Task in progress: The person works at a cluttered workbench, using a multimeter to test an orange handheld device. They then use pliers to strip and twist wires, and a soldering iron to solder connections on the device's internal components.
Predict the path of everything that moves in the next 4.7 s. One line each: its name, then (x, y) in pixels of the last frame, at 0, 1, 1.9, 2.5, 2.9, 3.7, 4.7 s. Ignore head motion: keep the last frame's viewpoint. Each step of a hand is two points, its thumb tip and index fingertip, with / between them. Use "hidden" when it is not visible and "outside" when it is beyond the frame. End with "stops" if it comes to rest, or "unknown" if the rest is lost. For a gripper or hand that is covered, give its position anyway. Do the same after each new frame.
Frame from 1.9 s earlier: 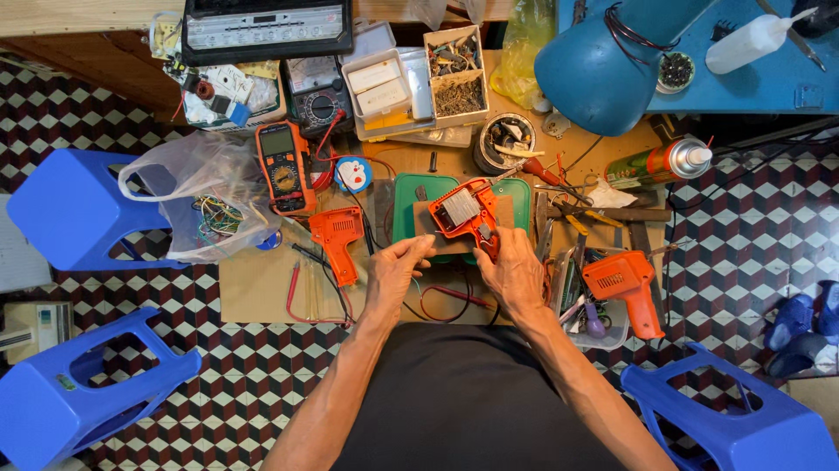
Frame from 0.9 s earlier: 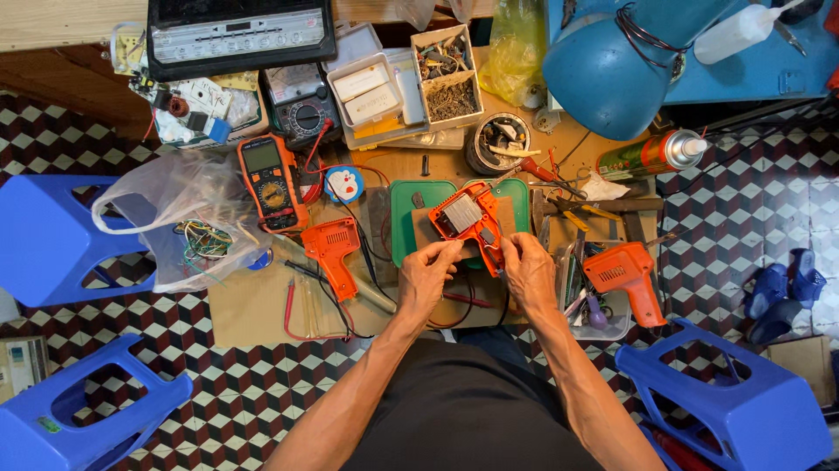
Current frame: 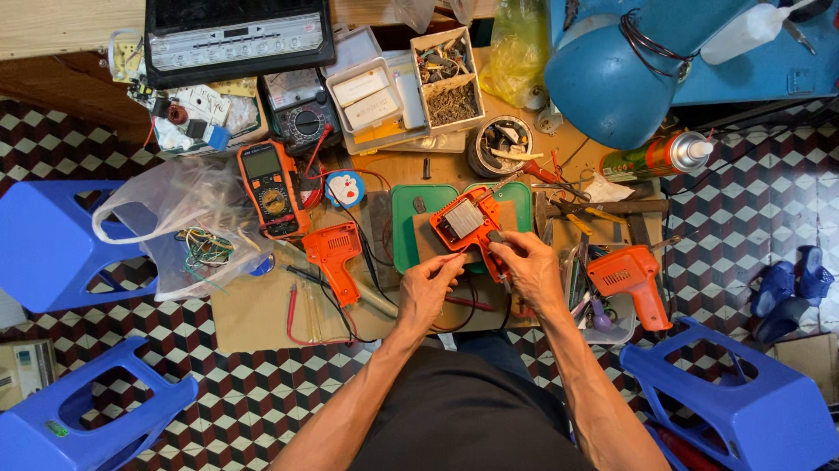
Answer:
opened orange soldering gun housing: (468, 222) (493, 222) stops
black power cord with wire ends and switch: (505, 290) (573, 264) (580, 259) (556, 243) (549, 243) (545, 247) (544, 249)
left hand: (459, 258)/(463, 256) (574, 221)/(575, 209) (560, 227)/(555, 223) (560, 226)/(554, 225) (552, 225)/(541, 231) stops
right hand: (494, 248)/(498, 239) (574, 230)/(566, 224) (578, 221)/(567, 216) (570, 226)/(563, 212) stops

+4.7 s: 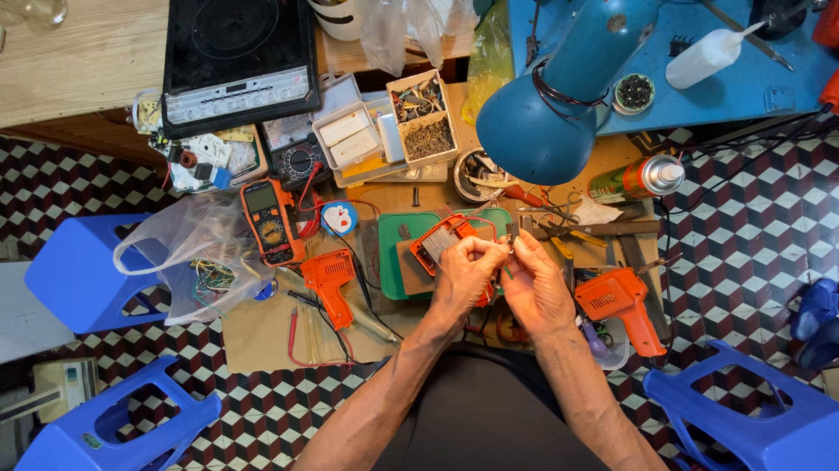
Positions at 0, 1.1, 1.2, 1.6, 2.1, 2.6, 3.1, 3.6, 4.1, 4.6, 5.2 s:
black power cord with wire ends and switch: (499, 267) (504, 269) (505, 270) (507, 274) (508, 276) (508, 278) (507, 277) (507, 281) (505, 280) (505, 278) (484, 290)
left hand: (503, 248)/(501, 255) (511, 255)/(508, 251) (512, 257)/(511, 255) (515, 261)/(517, 259) (514, 262)/(516, 261) (516, 263)/(516, 263) (518, 265)/(511, 266) (519, 273)/(505, 273) (514, 275)/(498, 273) (509, 273)/(496, 267) (488, 274)/(481, 267)
right hand: (522, 244)/(517, 231) (528, 245)/(520, 237) (528, 245)/(521, 239) (532, 250)/(526, 245) (530, 251)/(527, 245) (528, 252)/(523, 252) (528, 255)/(518, 254) (525, 254)/(512, 254) (522, 255)/(513, 259) (521, 254)/(514, 256) (500, 266)/(486, 268)

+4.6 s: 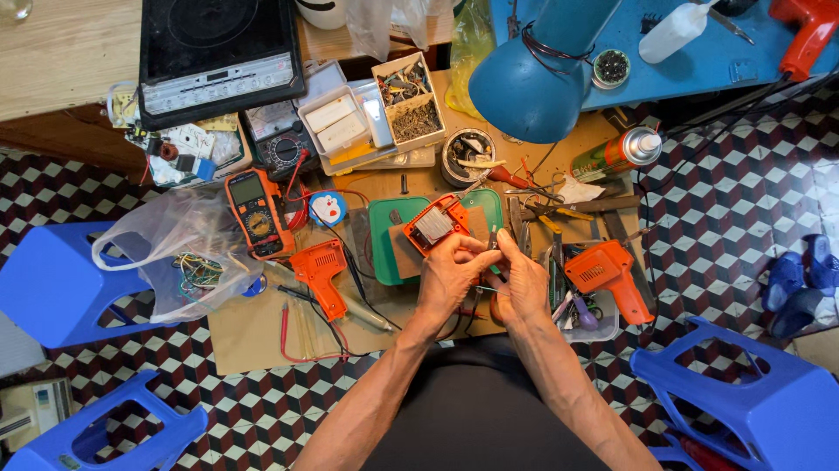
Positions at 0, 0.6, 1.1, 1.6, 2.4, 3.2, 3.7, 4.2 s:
orange soldering gun: (606, 272) (606, 272) (606, 272) (606, 272) (606, 272) (601, 277) (630, 280) (715, 153)
black power cord with wire ends and switch: (492, 262) (472, 274) (455, 270) (476, 266) (483, 265) (501, 259) (505, 255) (518, 244)
left hand: (495, 255)/(483, 251) (475, 258)/(468, 253) (465, 263)/(462, 252) (476, 261)/(474, 247) (482, 249)/(487, 250) (501, 241)/(507, 255) (503, 237)/(509, 244) (516, 225)/(519, 233)
right hand: (505, 238)/(499, 241) (486, 249)/(473, 253) (474, 250)/(465, 254) (490, 243)/(487, 232) (499, 239)/(499, 225) (612, 307)/(644, 278) (638, 305)/(670, 278) (675, 146)/(671, 151)

